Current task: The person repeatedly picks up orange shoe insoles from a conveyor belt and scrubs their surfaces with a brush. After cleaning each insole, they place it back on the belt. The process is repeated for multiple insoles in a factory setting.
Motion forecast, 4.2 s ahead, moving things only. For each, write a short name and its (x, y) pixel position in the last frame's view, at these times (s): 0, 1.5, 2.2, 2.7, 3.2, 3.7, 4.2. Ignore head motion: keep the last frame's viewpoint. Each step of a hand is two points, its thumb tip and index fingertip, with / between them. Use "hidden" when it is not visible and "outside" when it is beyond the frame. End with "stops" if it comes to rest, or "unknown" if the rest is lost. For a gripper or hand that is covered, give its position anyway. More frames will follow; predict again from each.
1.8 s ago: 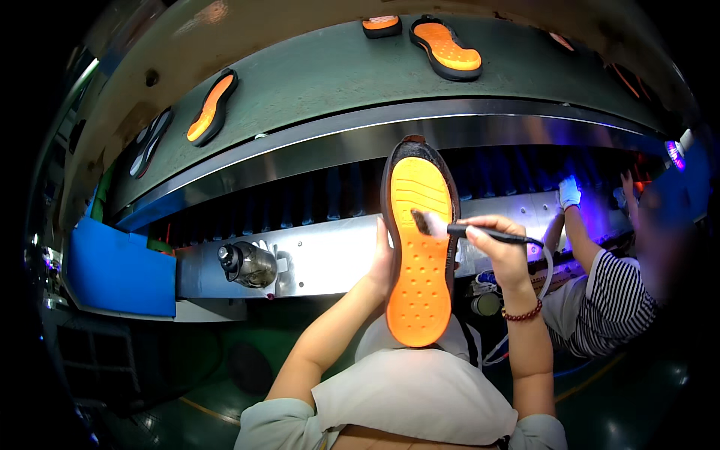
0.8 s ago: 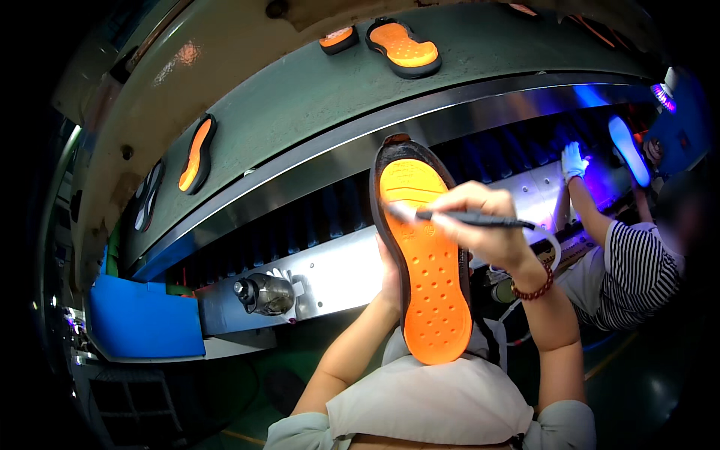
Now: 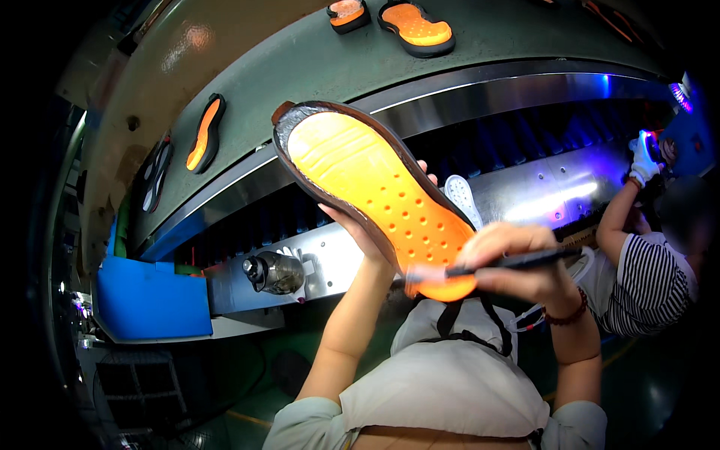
black-handled brush with hose: (478, 268) (488, 265) (510, 260) (529, 237) (530, 236) (490, 200) (502, 215)
orange insole with black rim: (377, 199) (471, 219) (451, 248) (442, 246) (430, 243) (444, 227) (403, 226)
left hand: (320, 206)/(392, 154) (427, 212)/(450, 222) (407, 240)/(422, 250) (376, 254)/(391, 257) (373, 250)/(388, 250) (402, 233)/(428, 233) (372, 235)/(404, 229)
right hand: (476, 280)/(473, 267) (495, 278)/(480, 270) (517, 273)/(506, 265) (530, 252)/(521, 241) (531, 251)/(519, 239) (488, 204)/(485, 202) (500, 213)/(497, 208)

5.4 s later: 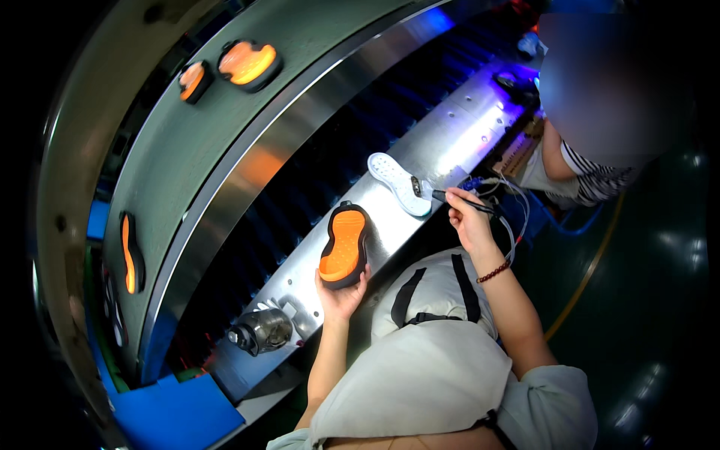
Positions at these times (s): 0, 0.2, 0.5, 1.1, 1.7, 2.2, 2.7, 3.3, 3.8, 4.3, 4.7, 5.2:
black-handled brush with hose: (450, 198) (454, 185) (461, 168) (464, 154) (477, 146) (478, 156) (475, 159) (431, 174) (426, 195) (427, 197) (346, 188) (407, 248)
orange insole with black rim: (344, 245) (349, 228) (343, 143) (395, 14) outside outside outside stops
orange insole with black rim: outside outside outside outside hidden hidden hidden (311, 102) (313, 183) (320, 251) (358, 235) (344, 233)
left hand: (320, 268)/(348, 255) (310, 255)/(346, 246) (271, 196)/(323, 178) (325, 49)/(377, 37) outside outside outside (274, 144)/(269, 127) (303, 253)/(318, 219) (261, 263)/(311, 212) (295, 244)/(320, 202) (292, 251)/(315, 208)
right hand: (449, 195)/(449, 191) (451, 182)/(451, 179) (457, 164)/(455, 162) (461, 149)/(455, 150) (475, 141)/(469, 142) (476, 153)/(472, 153) (473, 156)/(469, 158) (426, 171)/(423, 174) (423, 188)/(416, 190) (434, 197)/(427, 186) (342, 195)/(334, 188) (399, 254)/(393, 250)

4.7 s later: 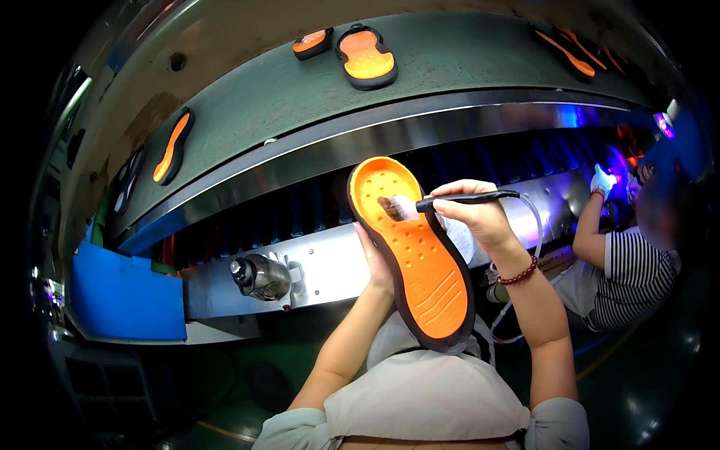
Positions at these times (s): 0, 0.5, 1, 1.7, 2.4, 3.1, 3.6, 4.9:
black-handled brush with hose: (444, 202) (463, 284) (488, 255) (504, 249) (510, 247) (495, 256) (496, 242) (516, 260)
orange insole with black rim: (411, 250) (400, 240) (437, 239) (397, 207) (402, 180) (438, 150) (446, 146) (479, 237)
left hand: (354, 224)/(400, 200) (346, 228)/(389, 203) (374, 214)/(425, 191) (320, 207)/(364, 165) (317, 171)/(367, 133) (384, 210)/(415, 180) (386, 193)/(417, 172) (432, 230)/(444, 233)
right hand: (438, 206)/(432, 196) (452, 286)/(449, 280) (483, 268)/(476, 257) (498, 262)/(492, 249) (516, 255)/(508, 243) (491, 269)/(489, 255) (495, 253)/(491, 239) (515, 273)/(505, 268)

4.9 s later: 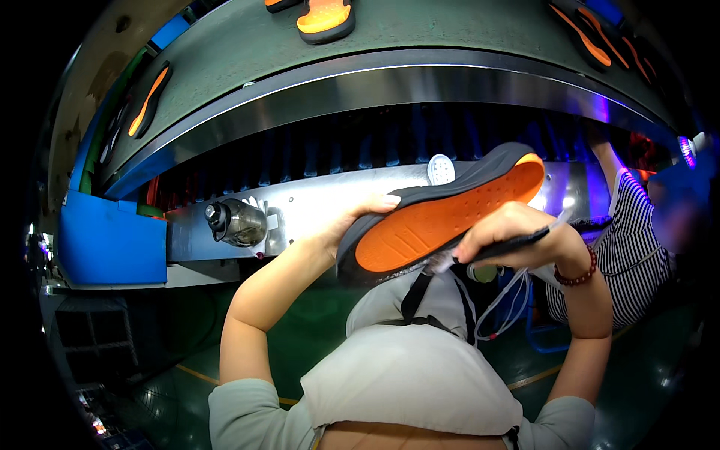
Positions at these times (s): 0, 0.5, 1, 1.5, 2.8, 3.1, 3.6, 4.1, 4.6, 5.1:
black-handled brush with hose: (484, 251) (505, 270) (467, 194) (432, 259) (468, 216) (471, 221) (467, 247) (483, 244) (481, 247) (498, 253)
orange insole with black rim: (441, 216) (388, 183) (422, 220) (392, 198) (391, 156) (388, 159) (386, 164) (376, 164) (381, 170) (450, 188)
left hand: (388, 198)/(408, 203) (331, 173)/(367, 157) (374, 182)/(428, 183) (347, 176)/(396, 168) (312, 146)/(386, 113) (311, 148)/(385, 116) (314, 157)/(384, 125) (293, 156)/(365, 113) (297, 156)/(366, 114) (412, 220)/(453, 204)
right hand: (479, 266)/(468, 257) (511, 291)/(511, 270) (465, 195)/(463, 187) (421, 256)/(420, 248) (466, 225)/(460, 212) (466, 230)/(464, 215) (463, 255)/(460, 244) (487, 253)/(485, 241) (484, 252)/(479, 241) (513, 259)/(506, 245)

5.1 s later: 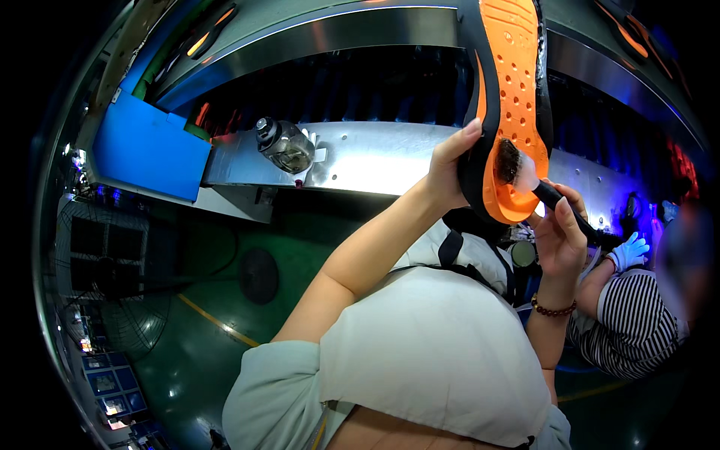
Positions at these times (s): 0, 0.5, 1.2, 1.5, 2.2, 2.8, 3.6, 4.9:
black-handled brush with hose: (548, 196) (564, 214) (549, 171) (539, 171) (530, 195) (538, 201) (563, 200) (587, 224)
orange insole with black rim: (510, 101) (549, 114) (500, 66) (502, 63) (504, 145) (474, 170) (453, 174) (483, 125)
left hand: (470, 121)/(511, 122) (516, 127)/(551, 132) (445, 98)/(488, 86) (422, 93)/(470, 76) (466, 118)/(482, 140) (418, 126)/(429, 146) (392, 136)/(406, 153) (417, 96)/(463, 121)
right hand: (562, 205)/(557, 187) (575, 225)/(573, 208) (549, 179)/(545, 163) (534, 182)/(529, 165) (532, 212)/(519, 197) (542, 218)/(533, 203) (559, 217)/(556, 201) (595, 229)/(590, 220)

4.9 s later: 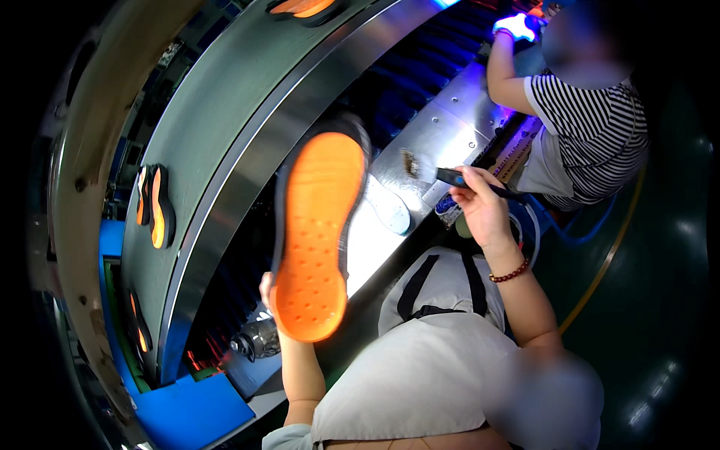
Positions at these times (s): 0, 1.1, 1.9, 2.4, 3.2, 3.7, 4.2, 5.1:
black-handled brush with hose: (459, 178) (418, 198) (449, 189) (448, 192) (446, 197) (440, 195) (433, 181) (426, 180)
orange insole with black rim: (304, 7) (304, 7) (304, 7) (304, 7) (304, 7) (304, 7) (279, 19) (244, 13)
orange insole with black rim: (318, 228) (253, 134) (243, 118) (247, 117) (256, 120) (232, 79) (229, 85) (229, 85)
left hand: (266, 272)/(307, 243) (229, 188)/(265, 148) (233, 149)/(259, 118) (239, 144)/(263, 116) (244, 159)/(272, 125) (222, 83)/(250, 65) (310, 26)/(249, 42) (228, 51)/(181, 36)
right hand: (470, 171)/(459, 171) (420, 189)/(414, 192) (447, 181)/(438, 184) (444, 185)/(436, 189) (448, 189)/(442, 191) (446, 186)/(440, 186) (438, 175)/(431, 176) (431, 174)/(426, 175)

